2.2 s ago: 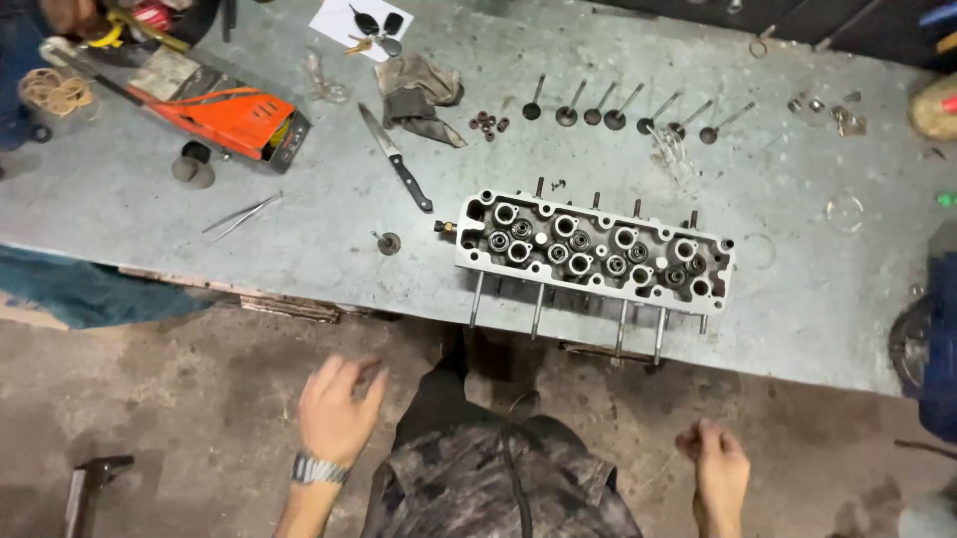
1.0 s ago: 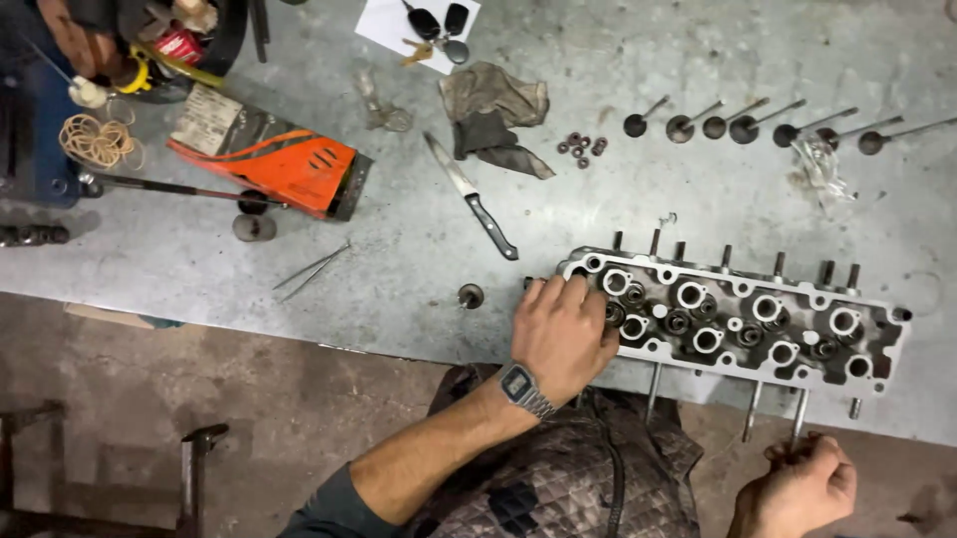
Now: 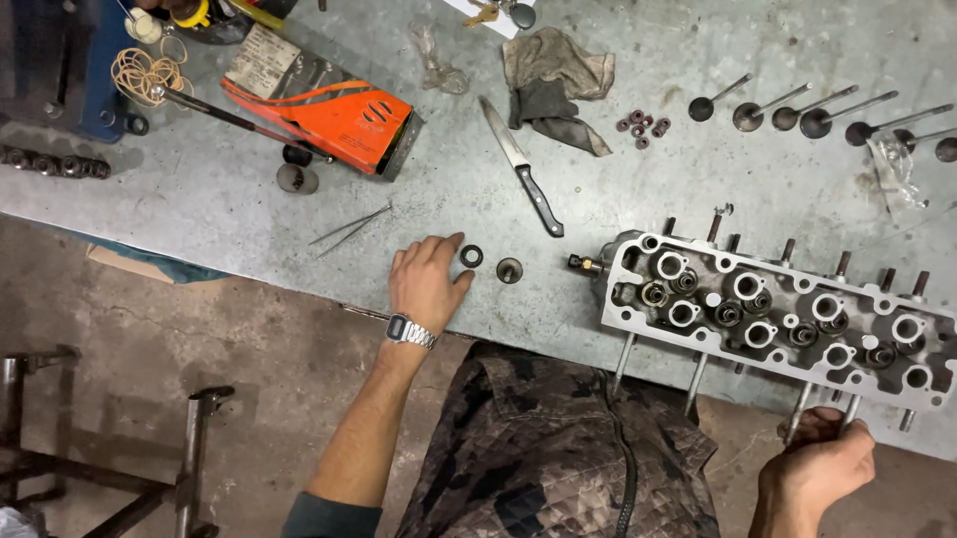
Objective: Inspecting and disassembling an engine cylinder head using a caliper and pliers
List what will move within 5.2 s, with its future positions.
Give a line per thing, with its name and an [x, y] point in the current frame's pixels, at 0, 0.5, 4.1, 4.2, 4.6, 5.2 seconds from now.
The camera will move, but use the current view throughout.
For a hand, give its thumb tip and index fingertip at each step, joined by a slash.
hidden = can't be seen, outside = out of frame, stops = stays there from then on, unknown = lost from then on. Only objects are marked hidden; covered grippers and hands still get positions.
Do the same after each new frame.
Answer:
red-handled pliers: hidden hidden hidden hidden outside [777, 393]
left hand: [467, 274]/[459, 236] [529, 308]/[527, 284] unknown
right hand: [850, 425]/[820, 419] [842, 424]/[801, 415] unknown

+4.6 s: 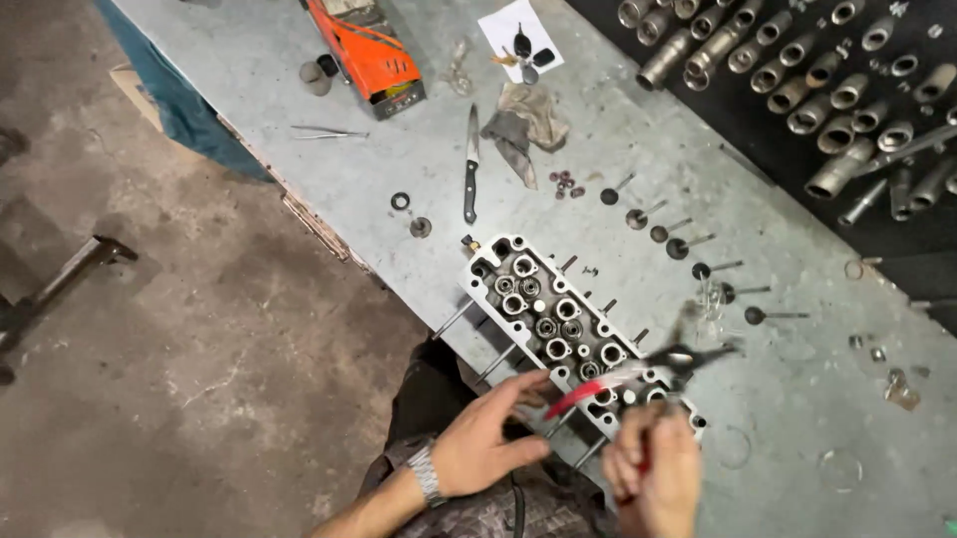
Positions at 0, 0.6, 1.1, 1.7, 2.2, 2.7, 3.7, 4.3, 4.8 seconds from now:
red-handled pliers: [643, 386] [487, 320] [527, 263] [519, 274] [513, 264] [519, 261] [563, 338] [434, 384] [409, 396]
black and brass valve stem seal: hidden hidden hidden hidden hidden hidden hidden [405, 316] [356, 259]
left hand: [540, 442]/[539, 383] [416, 375]/[463, 343] [486, 235]/[497, 255] [487, 276]/[500, 272] [477, 284]/[541, 288] [505, 279]/[508, 273] [467, 255]/[513, 239] [387, 290]/[411, 271] [354, 263]/[369, 256]
right hand: [674, 424]/[648, 438] [449, 394]/[492, 360] [574, 259]/[567, 274] [540, 261]/[544, 273] [446, 237]/[539, 247] [484, 236]/[531, 238] [626, 378]/[626, 371] [462, 418]/[448, 403] [394, 417]/[398, 431]

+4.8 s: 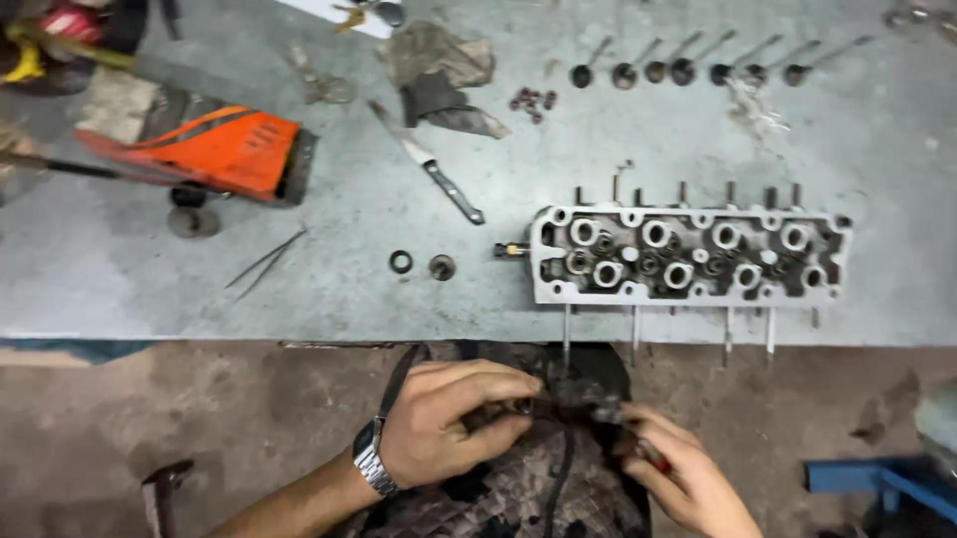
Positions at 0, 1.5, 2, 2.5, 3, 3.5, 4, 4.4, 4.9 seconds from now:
red-handled pliers: [616, 426] [801, 249] stops
silver vernier caliper: hidden hidden hidden hidden [529, 267] [519, 278] [519, 285] [516, 286] [548, 326]
black and brass valve stem seal: [523, 405] [365, 294] [352, 261] [357, 205] [380, 238] [397, 259] [416, 281] [417, 280] [417, 223]
left hand: [525, 411]/[531, 390] [369, 288]/[365, 279] [347, 261]/[343, 248] [356, 210]/[345, 188] [374, 233]/[370, 210] [400, 264]/[416, 254] [397, 289]/[409, 259] [409, 289]/[419, 263] [422, 222]/[420, 213]
right hand: [629, 457]/[636, 460] outside outside outside [530, 282]/[563, 252] [520, 295]/[548, 261] [504, 305]/[542, 253] [502, 302]/[540, 253] [519, 349]/[586, 320]

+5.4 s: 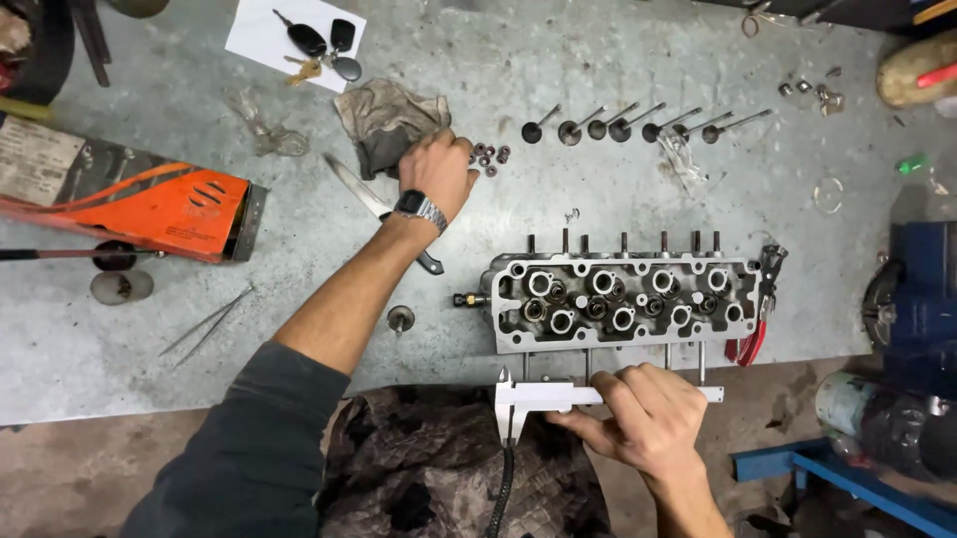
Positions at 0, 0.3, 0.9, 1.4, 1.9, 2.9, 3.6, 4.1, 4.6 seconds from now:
silver vernier caliper: [576, 396] [588, 377] [551, 372] [547, 373] [545, 372] [535, 376] [560, 393] [531, 383] [531, 392]
black and brass valve stem seal: [364, 278] [365, 278] [367, 278] [367, 278] [367, 278] [367, 278] [367, 278] [430, 332] [443, 390]
maroon valve stem seal: [473, 158] [468, 198] [451, 364] [448, 364] [446, 364] [447, 366] [425, 221] stops
left hand: [474, 175]/[460, 159] [501, 244]/[509, 241] [465, 364]/[481, 333] [458, 364]/[473, 329] [458, 366]/[472, 331] [455, 369]/[471, 340] [382, 220]/[386, 205] [422, 336]/[433, 320] [443, 387]/[462, 368]
right hand: [549, 417]/[601, 387] [565, 400]/[615, 374] [536, 388]/[582, 352] [539, 383]/[572, 347] [537, 385]/[568, 346] [528, 387]/[555, 353] [534, 412]/[583, 384] [520, 404]/[558, 370] [519, 415]/[554, 374]

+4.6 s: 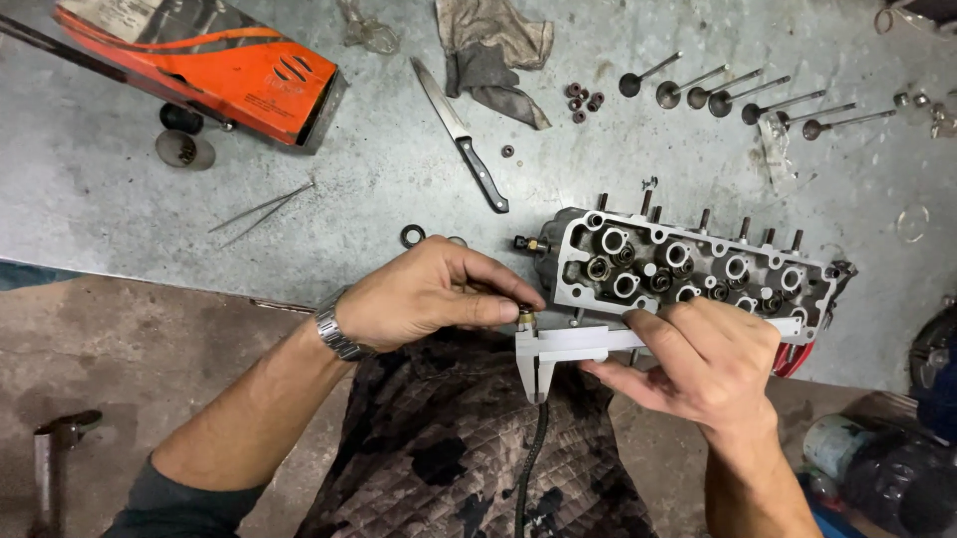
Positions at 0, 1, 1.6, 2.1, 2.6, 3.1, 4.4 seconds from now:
silver vernier caliper: [606, 341] [597, 342] [595, 339] [596, 336] [594, 336] [578, 361] [564, 344]
black and brass valve stem seal: [525, 314] [525, 303] [522, 303] [521, 301] [520, 301] [487, 255] [494, 263]
left hand: [522, 312]/[542, 299] [521, 301]/[538, 288] [514, 303]/[534, 286] [517, 298]/[538, 278] [515, 301]/[536, 284] [490, 263]/[485, 246] [494, 267]/[491, 252]
right hand: [589, 361]/[633, 327] [595, 352]/[624, 319] [591, 352]/[623, 317] [594, 348]/[618, 312] [593, 347]/[615, 313] [550, 375]/[607, 351] [541, 370]/[583, 349]

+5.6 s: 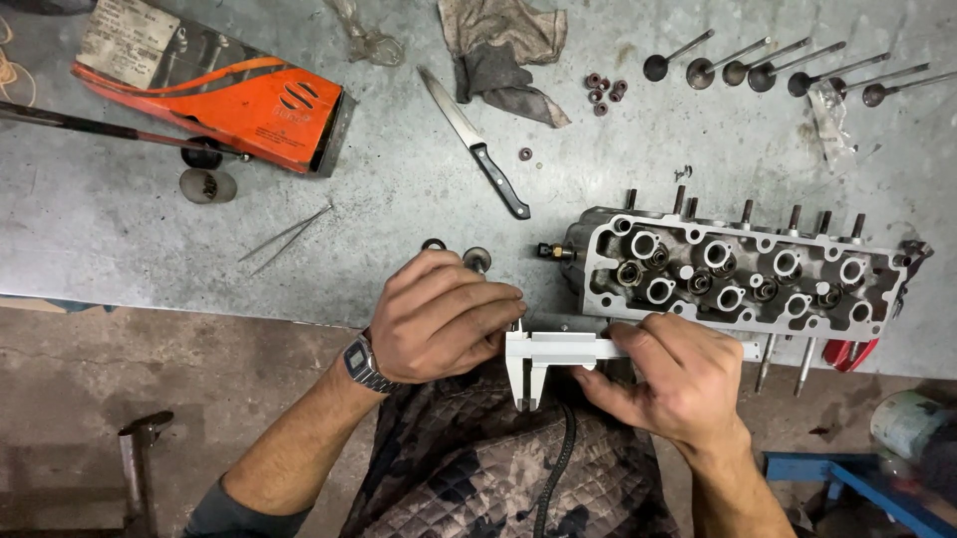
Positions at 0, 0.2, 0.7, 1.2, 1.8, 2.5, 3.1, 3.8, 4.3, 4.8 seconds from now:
silver vernier caliper: [592, 350] [594, 355] [596, 368] [596, 368] [585, 381] [632, 372] [629, 370] [634, 374] stops
maroon valve stem seal: [525, 154] [525, 154] [525, 154] [525, 154] [525, 154] [526, 158] [584, 333] hidden hidden hidden
left hand: [513, 330]/[519, 304] [509, 335]/[518, 313] [506, 345]/[519, 327] [506, 343]/[520, 327] [487, 260]/[478, 246] [527, 164]/[525, 149] [562, 309]/[590, 313] [558, 338]/[585, 339] [560, 353]/[575, 341] [552, 354]/[572, 342]
right hand: [577, 367]/[618, 344] [577, 372]/[620, 343] [574, 381]/[628, 346] [576, 381]/[628, 346] [570, 390]/[613, 362] [614, 384]/[656, 368] [622, 391]/[658, 362] [624, 393]/[669, 363] [611, 392]/[666, 361] [611, 392]/[663, 355]

